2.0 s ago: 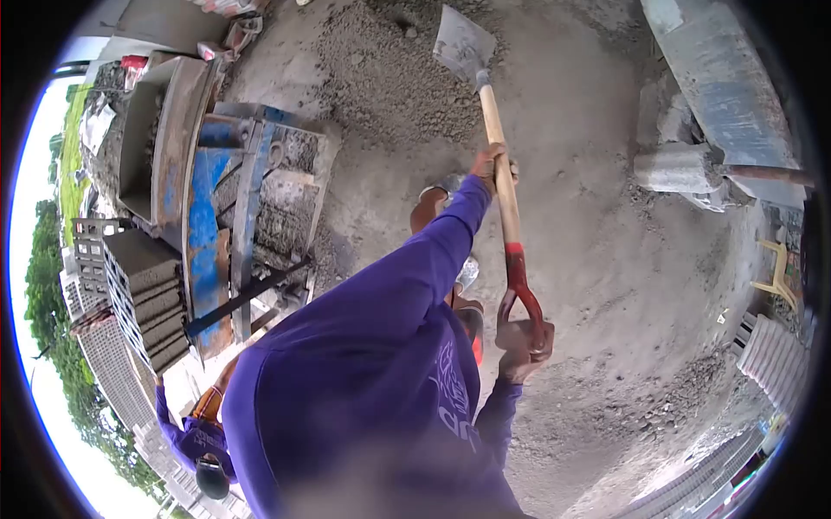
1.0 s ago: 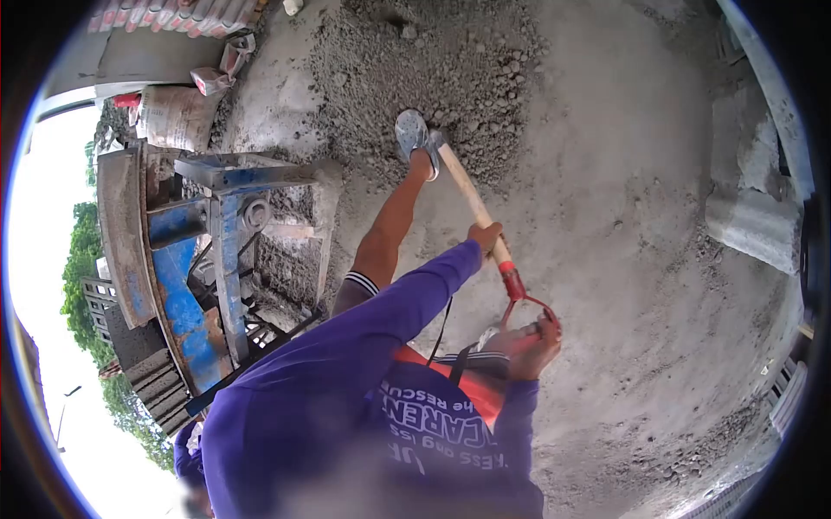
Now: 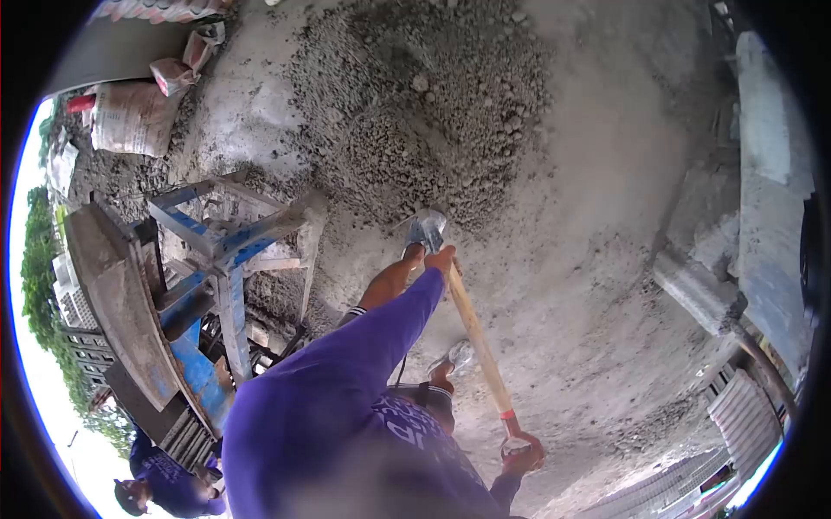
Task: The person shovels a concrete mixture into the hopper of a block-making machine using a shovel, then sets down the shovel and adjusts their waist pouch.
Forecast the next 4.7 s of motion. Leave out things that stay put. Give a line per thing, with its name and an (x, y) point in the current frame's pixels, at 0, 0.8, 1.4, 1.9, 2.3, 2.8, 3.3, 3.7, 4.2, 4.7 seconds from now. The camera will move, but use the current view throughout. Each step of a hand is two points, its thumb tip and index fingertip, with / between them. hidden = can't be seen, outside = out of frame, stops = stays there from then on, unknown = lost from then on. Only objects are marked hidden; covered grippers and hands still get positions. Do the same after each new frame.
shovel with wooden shaft and red handle: (457, 288) outside (507, 393) (490, 267) (475, 252) (447, 334) (125, 488) outside (411, 441) (426, 355)
left hand: (453, 248)/(452, 255) (65, 416)/(67, 411) (510, 355)/(508, 360) (491, 235)/(489, 238) (483, 218)/(480, 221) (452, 296)/(448, 300) unknown
right hand: (534, 440)/(533, 443) outside (523, 508)/(523, 508) (521, 409)/(520, 411) (501, 366)/(497, 367) (499, 480)/(492, 479) unknown

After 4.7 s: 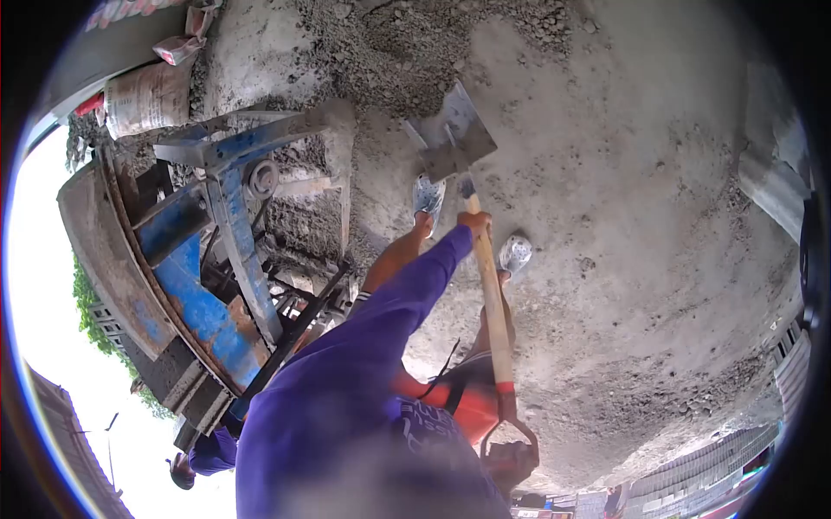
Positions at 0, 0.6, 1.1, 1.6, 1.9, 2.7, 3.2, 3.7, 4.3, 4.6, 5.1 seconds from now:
shovel with wooden shaft and red handle: (486, 259) (443, 118) (419, 189) hidden hidden (576, 300) (460, 66) (475, 121) (464, 241) (121, 226) (130, 367)
left hand: (489, 216)/(488, 220) (431, 80)/(431, 84) (411, 117)/(412, 130) unknown
right hand: (527, 446)/(524, 446) (537, 258)/(532, 259) (537, 488)/(530, 481) unknown

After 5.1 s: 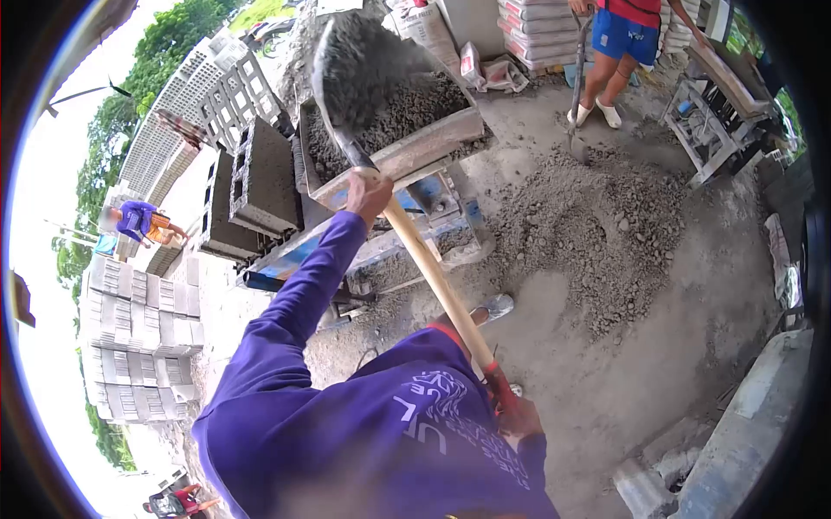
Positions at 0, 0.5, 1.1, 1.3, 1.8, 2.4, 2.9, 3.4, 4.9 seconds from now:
shovel with wooden shaft and red handle: (403, 227) (519, 295) (554, 413) (592, 332) (573, 345) (625, 284) (570, 91) (581, 251) (529, 399)
left hand: (391, 176)/(372, 179) (536, 263)/(530, 259) (560, 403)/(557, 404) (596, 324)/(595, 323) (583, 330)/(580, 331) (629, 239)/(627, 247) (480, 36)/(490, 36) (579, 171)/(574, 169) (537, 380)/(529, 379)
right hand: (505, 401)/(502, 398) (553, 448)/(549, 444) (525, 500)/(522, 500) (562, 428)/(560, 429) (534, 445)/(531, 445) (625, 492)/(620, 485) unknown

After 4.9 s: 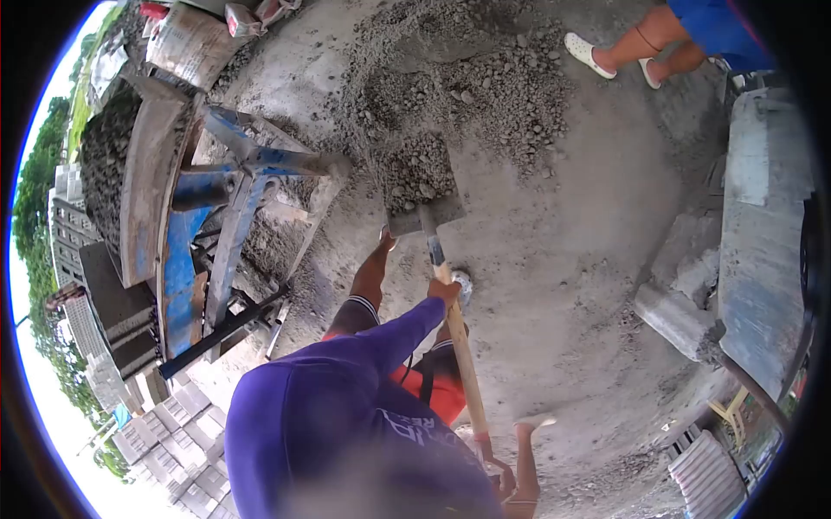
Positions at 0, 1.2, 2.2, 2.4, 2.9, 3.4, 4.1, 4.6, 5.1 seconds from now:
shovel with wooden shaft and red handle: (453, 315) (240, 254) (449, 288) (503, 311) (527, 246) (639, 266) (687, 276) stops
left hand: (455, 283)/(448, 286) (141, 295)/(130, 298) (411, 470)/(437, 449) (550, 417)/(552, 407) (539, 313)/(545, 316) (402, 293)/(401, 295) (459, 384)/(456, 374) (433, 425)/(431, 416) (388, 421)/(391, 414)
right hand: (508, 452)/(503, 453) (360, 404)/(350, 417) outside outside (570, 473)/(587, 459) (739, 405)/(743, 398) (775, 317)/(783, 319) (602, 429)/(592, 430) (553, 464)/(550, 464)

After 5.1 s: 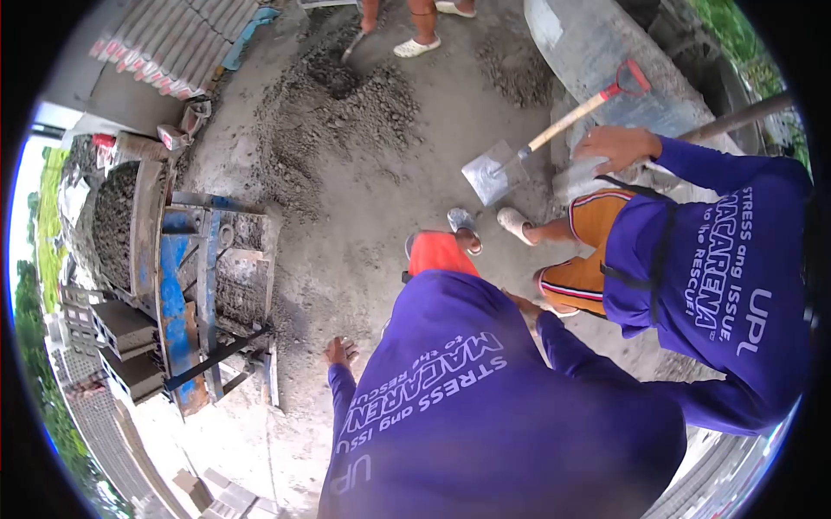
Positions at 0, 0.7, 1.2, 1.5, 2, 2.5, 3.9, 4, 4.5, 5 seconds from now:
left hand: (337, 336)/(342, 335) (366, 379)/(371, 374) (345, 384)/(351, 380) (342, 380)/(348, 376) (322, 371)/(327, 368) (285, 325)/(290, 323) (227, 260)/(232, 260) (225, 257)/(230, 256) (230, 211)/(234, 212) (231, 200)/(237, 201)
right hand: (511, 318)/(518, 328) (451, 274)/(469, 266) (352, 260)/(372, 254) (361, 248)/(381, 243) (377, 261)/(397, 261) (374, 226)/(389, 232) (295, 168)/(298, 172) (302, 166)/(306, 170) (304, 116)/(307, 118) (285, 102)/(291, 105)

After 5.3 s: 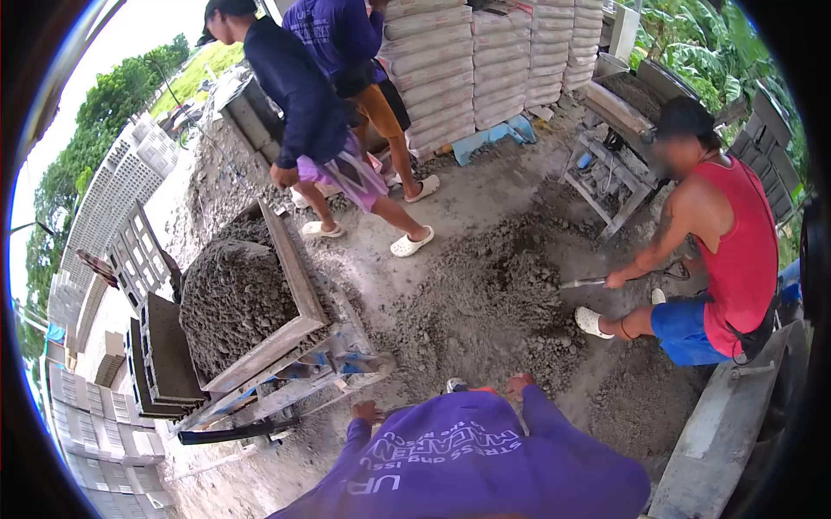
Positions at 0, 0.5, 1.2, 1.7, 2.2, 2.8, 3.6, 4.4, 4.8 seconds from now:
left hand: (373, 402)/(378, 403) (378, 394)/(383, 396) (378, 396)/(380, 394) (381, 392)/(384, 394) (390, 385)/(393, 386) (383, 330)/(383, 333) (360, 269)/(363, 271) (390, 139)/(389, 145) (439, 80)/(437, 85)
right hand: (507, 383)/(508, 382) (503, 376)/(502, 377) (508, 386)/(509, 388) (508, 382)/(508, 384) (512, 381)/(511, 383) (518, 380)/(517, 381) (485, 255)/(487, 261) (463, 180)/(458, 188) (471, 130)/(463, 133)

